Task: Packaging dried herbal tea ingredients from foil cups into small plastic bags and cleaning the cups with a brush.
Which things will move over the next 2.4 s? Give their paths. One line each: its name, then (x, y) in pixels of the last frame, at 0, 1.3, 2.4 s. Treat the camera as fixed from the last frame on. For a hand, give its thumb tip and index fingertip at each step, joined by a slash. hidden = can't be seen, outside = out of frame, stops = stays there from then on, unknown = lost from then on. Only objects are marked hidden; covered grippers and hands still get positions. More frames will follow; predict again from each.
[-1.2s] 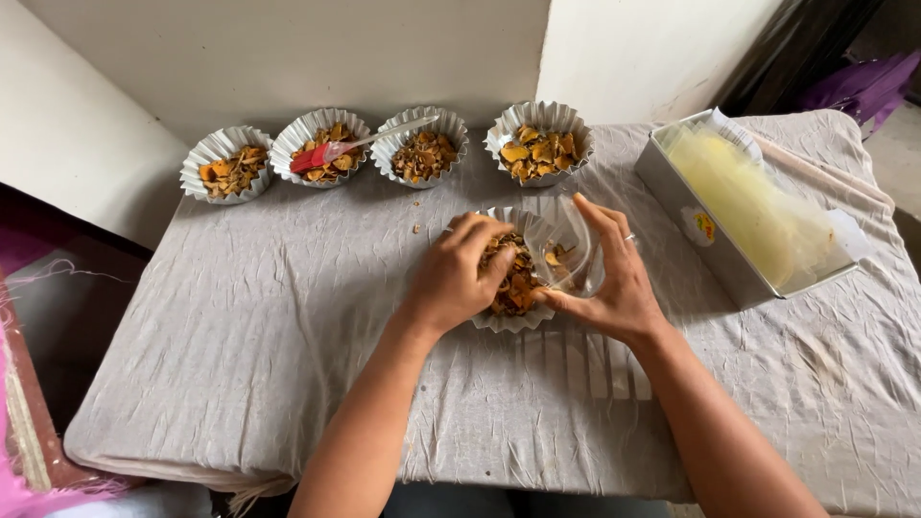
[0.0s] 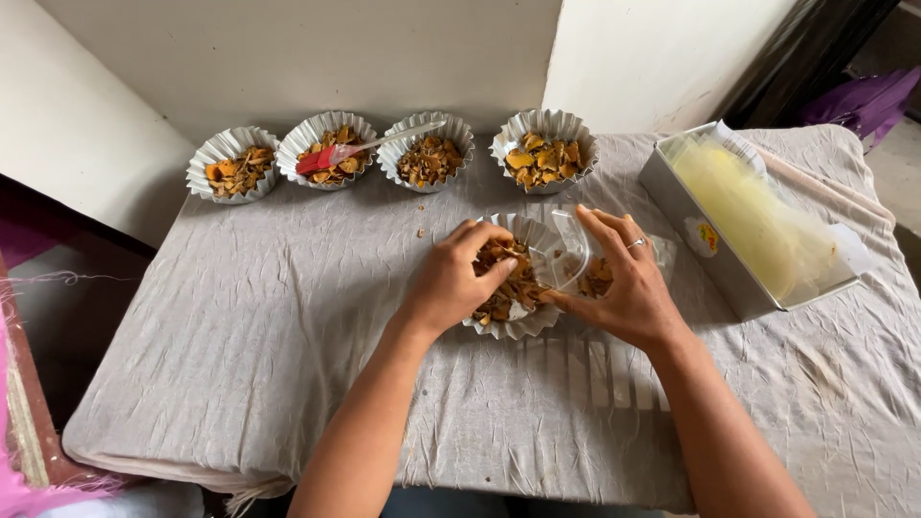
handful of dried herbal pieces: (495, 255) (540, 253) (533, 264)
left hand: (512, 263)/(509, 237) (539, 264)/(538, 202) (559, 324)/(552, 294)
right hand: (548, 300)/(580, 207) (522, 306)/(565, 215) (539, 306)/(569, 223)

